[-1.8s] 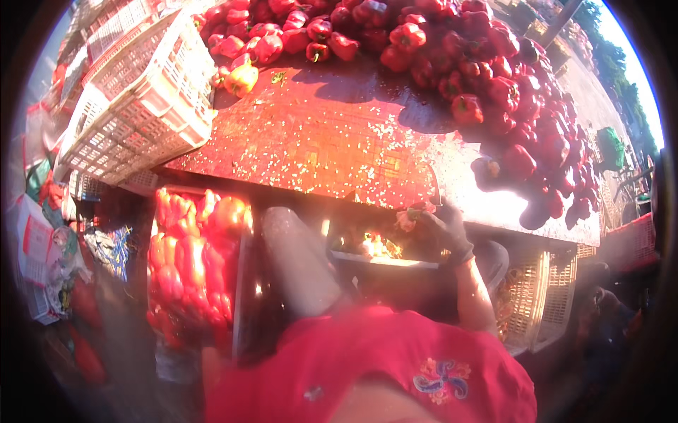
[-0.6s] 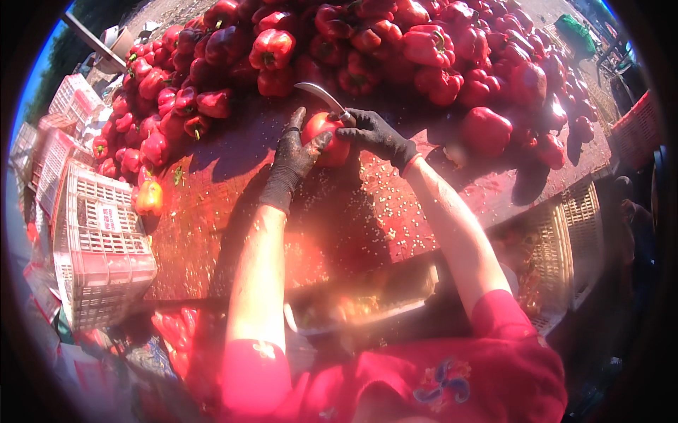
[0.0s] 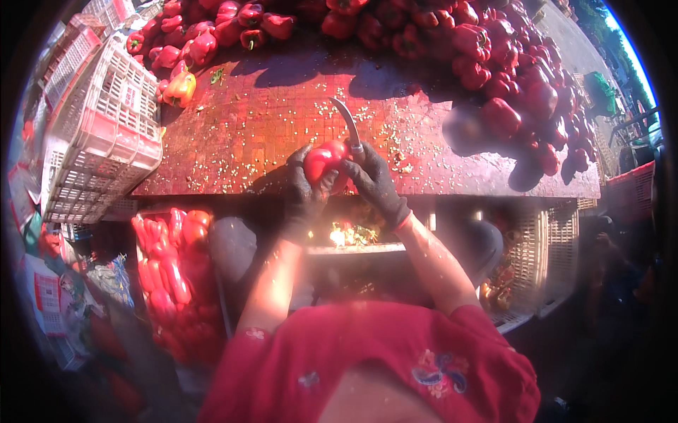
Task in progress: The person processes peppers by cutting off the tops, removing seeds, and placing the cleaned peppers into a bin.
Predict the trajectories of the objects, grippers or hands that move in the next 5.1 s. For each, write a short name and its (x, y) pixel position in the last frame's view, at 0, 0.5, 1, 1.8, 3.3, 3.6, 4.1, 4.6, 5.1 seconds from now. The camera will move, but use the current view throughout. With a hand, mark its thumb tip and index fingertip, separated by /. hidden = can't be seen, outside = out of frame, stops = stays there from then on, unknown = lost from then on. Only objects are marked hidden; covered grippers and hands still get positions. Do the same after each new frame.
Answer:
curved knife: (349, 125) (362, 149) (372, 126) (349, 102) (355, 86) (320, 122) (330, 125) (355, 126) (373, 162)
red bell pepper: (327, 165) (350, 141) (358, 140) (321, 142) (322, 166) (312, 159) (319, 164) (308, 159) (313, 173)
red pepper half: hidden hidden hidden hidden (336, 129) (285, 135) stops
left hand: (337, 169)/(309, 145) (348, 144)/(325, 137) (340, 127)/(322, 129) (317, 137)/(299, 137) (320, 182)/(309, 158) (306, 167)/(299, 155) (312, 164)/(310, 146) (299, 186)/(297, 172) (296, 159)/(300, 148)
right hand: (348, 163)/(349, 149) (365, 183)/(369, 180) (358, 167)/(365, 163) (330, 135)/(349, 129) (349, 116)/(356, 115) (318, 161)/(328, 148) (321, 169)/(325, 154) (338, 145)/(327, 154) (369, 213)/(367, 200)

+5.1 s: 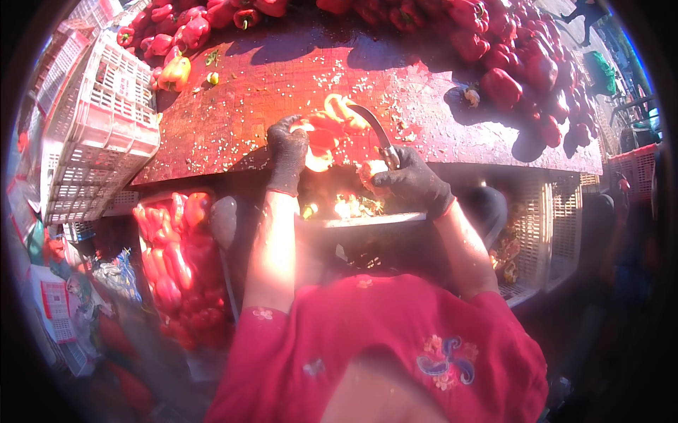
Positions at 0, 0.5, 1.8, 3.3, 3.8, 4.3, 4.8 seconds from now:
curved knife: (376, 129) (366, 70) (413, 85) (179, 203) (338, 131) (336, 139) (392, 97)
red bell pepper: (315, 145) (302, 137) (173, 306) (157, 304) hidden hidden hidden
red pepper half: (344, 112) (344, 112) (390, 88) (206, 252) (156, 233) hidden hidden
pale pepper core: (372, 173) (365, 196) hidden hidden hidden hidden hidden
left hand: (297, 132)/(300, 120) (287, 131)/(287, 122) (178, 296)/(166, 292) (175, 276)/(179, 249) (146, 229)/(145, 232) (157, 241)/(149, 235) (211, 79)/(198, 73)
right hand: (375, 180)/(372, 168) (352, 109)/(371, 114) (395, 104)/(390, 106) (202, 237)/(205, 224) (338, 177)/(340, 173) (333, 172)/(336, 175) (385, 134)/(388, 128)

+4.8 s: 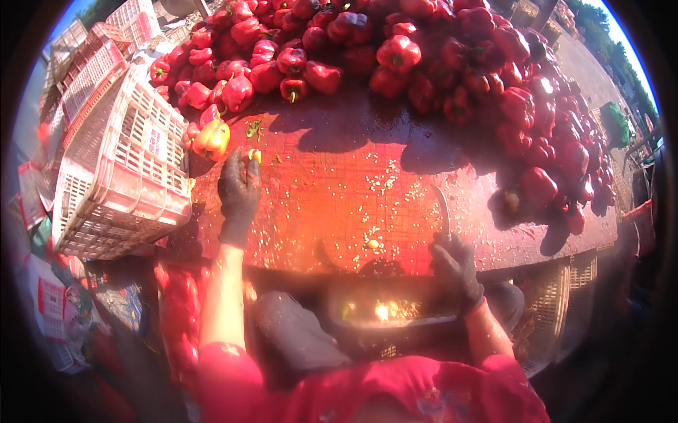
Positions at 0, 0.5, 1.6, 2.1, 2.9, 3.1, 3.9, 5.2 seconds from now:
curved knife: (444, 211) (473, 217) (383, 302) (389, 326) hidden hidden (440, 258) (451, 194)
red bell pepper: (323, 77) (316, 73) (330, 318) (314, 298) (435, 328) (412, 325) (403, 279) hidden
left hand: (255, 161)/(241, 149) (329, 69)/(312, 80) (348, 302)/(328, 288) (309, 278)/(310, 263) (416, 315)/(411, 295) (385, 290)/(385, 272) (374, 268)/(380, 255) (234, 331)/(226, 325)
right hand: (434, 251)/(436, 243) (458, 251)/(457, 244) (390, 324)/(383, 316) (394, 341)/(394, 334) (427, 350)/(425, 331) (416, 353)/(414, 345) (409, 286)/(405, 273) (429, 227)/(438, 210)

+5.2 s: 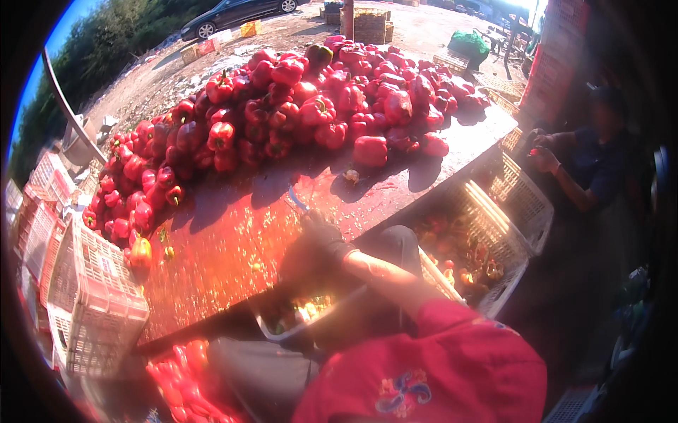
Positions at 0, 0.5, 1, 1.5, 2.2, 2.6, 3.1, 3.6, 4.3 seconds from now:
curved knife: (299, 203) (314, 221) stops
red bell pepper: hidden hidden (241, 334) (251, 364) outside outside outside hidden hidden
left hand: (199, 368)/(193, 366) (227, 363)/(220, 359) (250, 346)/(238, 336) (253, 386)/(232, 374) outside outside outside outside outside
right hand: (305, 235)/(305, 220) (238, 368)/(209, 354) (252, 337)/(245, 330) (256, 346)/(254, 347) (270, 333)/(271, 331) (280, 338)/(270, 336) (274, 340)/(265, 342) (276, 341)/(266, 343) (270, 346)/(250, 348)

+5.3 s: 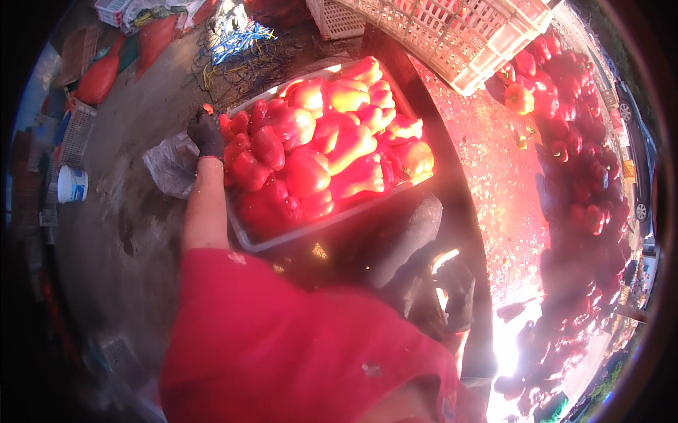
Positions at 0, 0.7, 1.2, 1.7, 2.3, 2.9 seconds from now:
split red pepper: hidden hidden (248, 131) (332, 134) (474, 297) (451, 298)
left hand: (203, 105)/(212, 112) (409, 192)/(412, 165) (247, 144)/(241, 119) (319, 131)/(321, 112) (480, 287)/(483, 272) (474, 286)/(463, 274)
right hand: (439, 280)/(453, 264) (519, 263)/(525, 252) (487, 276)/(505, 262) (487, 292)/(503, 279) (445, 321)/(459, 309) (442, 312)/(438, 297)

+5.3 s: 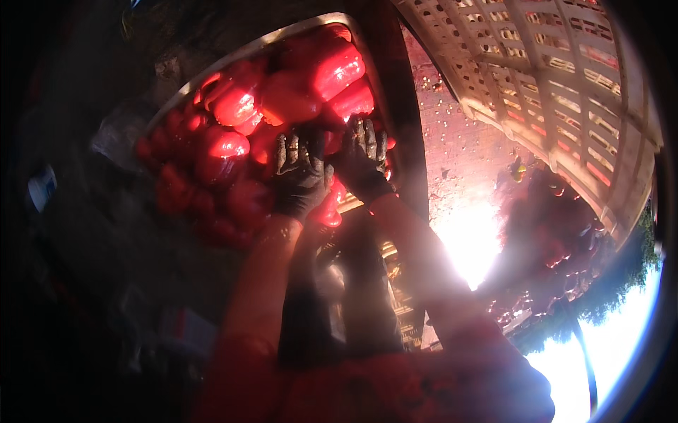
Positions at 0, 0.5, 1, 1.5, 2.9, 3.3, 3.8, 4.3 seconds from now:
left hand: (329, 166)/(318, 131) (337, 159)/(326, 129) (244, 116)/(218, 91) (233, 123)/(210, 100) (170, 168)/(150, 155) (184, 154)/(164, 144) (186, 179)/(168, 168) (238, 190)/(213, 176)
right hand: (331, 154)/(343, 124) (302, 70)/(305, 33) (305, 200)/(286, 187) (254, 161)/(240, 121) (171, 161)/(153, 147) (176, 155)/(161, 147) (199, 184)/(179, 162) (250, 208)/(231, 194)

